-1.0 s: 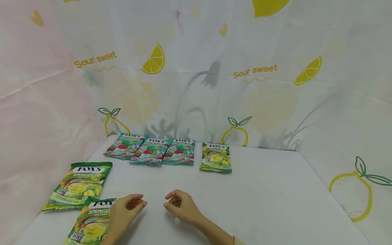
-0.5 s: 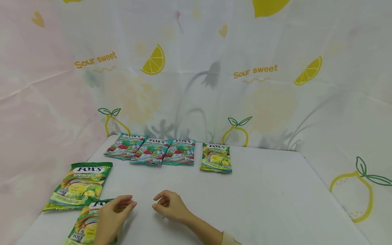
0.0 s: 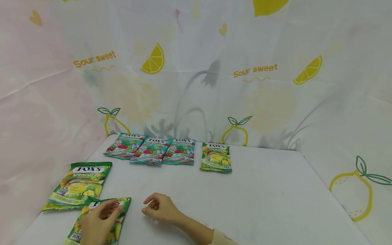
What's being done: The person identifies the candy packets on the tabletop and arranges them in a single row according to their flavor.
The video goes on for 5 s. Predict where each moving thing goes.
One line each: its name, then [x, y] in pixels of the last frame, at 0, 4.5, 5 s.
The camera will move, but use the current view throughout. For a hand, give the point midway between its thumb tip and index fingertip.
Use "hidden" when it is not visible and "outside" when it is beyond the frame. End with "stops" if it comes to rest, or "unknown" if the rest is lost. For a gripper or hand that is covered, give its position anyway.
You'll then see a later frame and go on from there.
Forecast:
green Fox's Spring Tea candy packet: [97, 223] [135, 213] [151, 207]
left hand: [116, 205] [120, 228] [133, 220]
right hand: [140, 209] [148, 220] [162, 215]

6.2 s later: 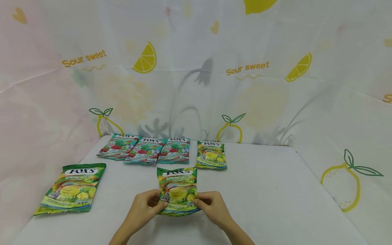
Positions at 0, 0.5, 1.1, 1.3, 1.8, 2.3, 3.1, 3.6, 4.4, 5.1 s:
green Fox's Spring Tea candy packet: [178, 192] [188, 189] [198, 185] [201, 185] [210, 182] [219, 181] [228, 175] [235, 173] [239, 166] [239, 157]
left hand: [164, 202] [174, 199] [184, 194] [188, 193] [195, 192] [202, 193] [212, 186] [217, 181] [223, 175] [223, 166]
right hand: [187, 200] [197, 197] [209, 193] [213, 193] [222, 190] [230, 189] [240, 185] [246, 181] [250, 175] [250, 163]

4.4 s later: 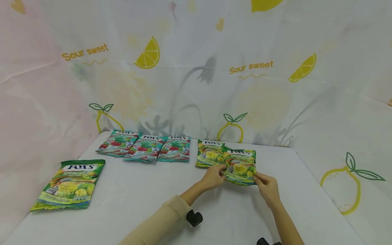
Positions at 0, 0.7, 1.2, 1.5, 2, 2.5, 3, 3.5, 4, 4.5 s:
green Fox's Spring Tea candy packet: [239, 166] [240, 158] stops
left hand: [224, 175] [223, 166] [224, 162] [226, 162] [230, 159] [230, 165] [228, 170] [228, 169] [227, 167] [226, 166]
right hand: [251, 176] [251, 164] [250, 160] [250, 160] [249, 162] [250, 163] [251, 169] [251, 171] [250, 170] [249, 168]

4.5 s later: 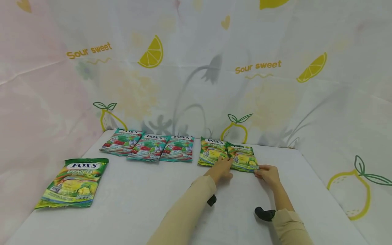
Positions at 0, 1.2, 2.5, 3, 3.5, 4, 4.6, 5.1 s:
left hand: [230, 167] [229, 168] [227, 176] [220, 176] [210, 179] [198, 184] [186, 189] [176, 189]
right hand: [254, 170] [256, 170] [240, 177] [231, 181] [220, 186] [209, 192] [196, 195] [184, 196]

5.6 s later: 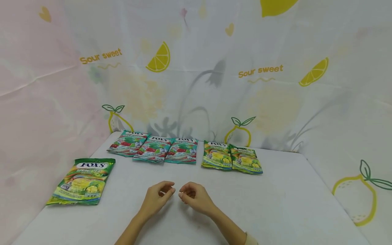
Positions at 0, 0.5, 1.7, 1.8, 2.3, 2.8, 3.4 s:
left hand: [171, 188] [160, 186] [118, 181] [113, 182] [88, 185] [78, 190] [63, 198]
right hand: [176, 195] [166, 195] [143, 191] [140, 191] [133, 191] [125, 192] [117, 193]

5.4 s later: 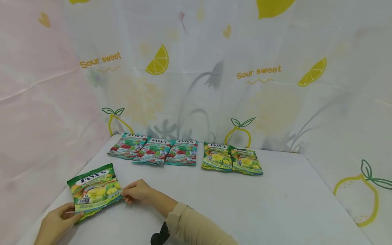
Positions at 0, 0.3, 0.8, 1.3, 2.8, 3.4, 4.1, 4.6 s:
green Fox's Spring Tea candy packet: [96, 192] [99, 191] [108, 190] [112, 188] [140, 187] [151, 186] [163, 186] [173, 186]
left hand: [75, 211] [79, 207] [88, 206] [93, 206] [122, 203] [134, 201] [147, 200] [158, 199]
right hand: [116, 196] [118, 195] [124, 194] [129, 193] [156, 194] [166, 196] [177, 196] [187, 197]

